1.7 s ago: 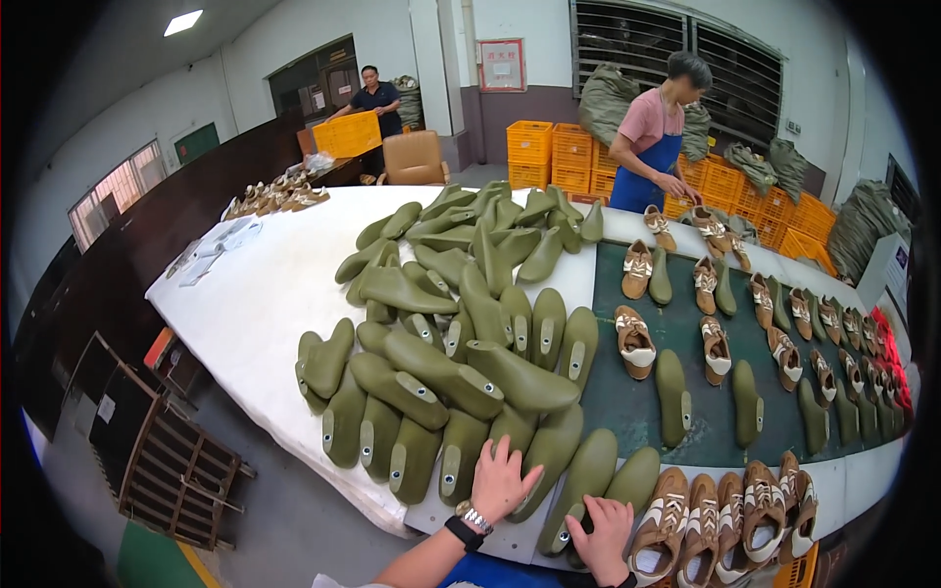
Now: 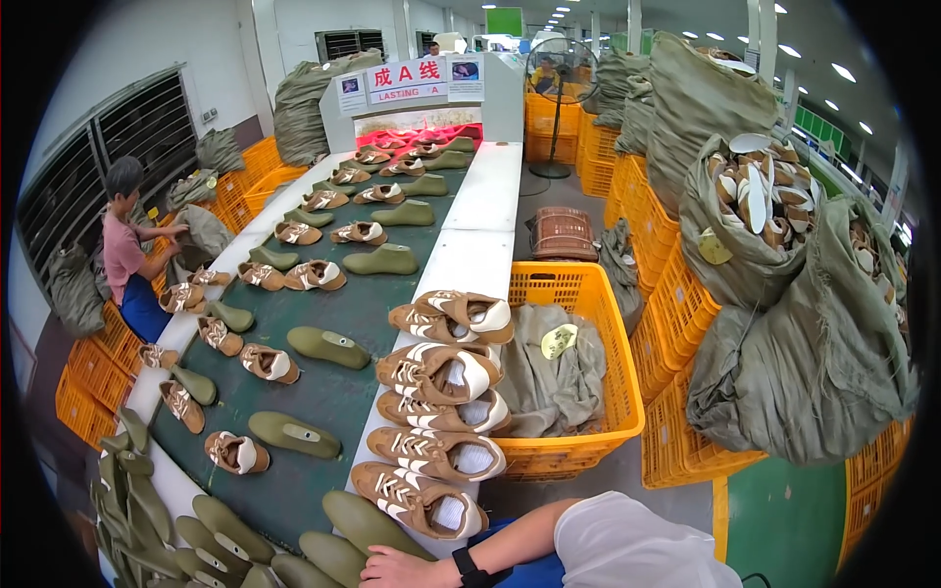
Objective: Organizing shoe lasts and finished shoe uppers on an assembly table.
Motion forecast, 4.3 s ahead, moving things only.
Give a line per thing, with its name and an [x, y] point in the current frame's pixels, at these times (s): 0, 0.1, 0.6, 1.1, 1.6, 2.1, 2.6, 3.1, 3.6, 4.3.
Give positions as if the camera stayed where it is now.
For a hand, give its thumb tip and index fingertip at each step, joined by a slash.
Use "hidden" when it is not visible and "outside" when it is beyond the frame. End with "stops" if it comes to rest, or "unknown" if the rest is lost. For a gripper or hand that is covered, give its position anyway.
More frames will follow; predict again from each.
right hand: outside outside outside outside [390, 584]/[371, 583] stops

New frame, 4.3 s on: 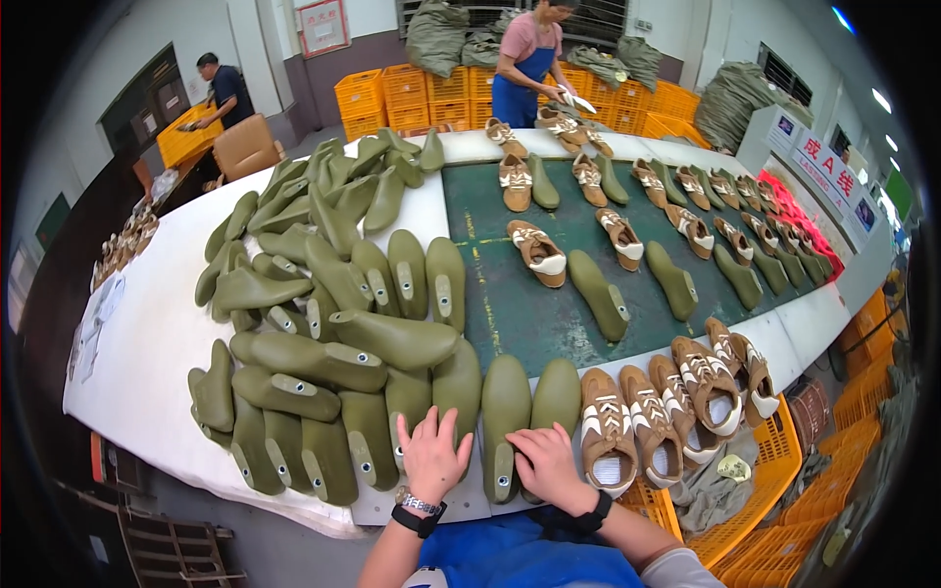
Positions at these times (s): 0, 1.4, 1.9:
olive green shoe last: [398, 340] [562, 284] [489, 305]
right hand: [521, 457]/[513, 438] [573, 216]/[572, 218] [491, 299]/[504, 283]

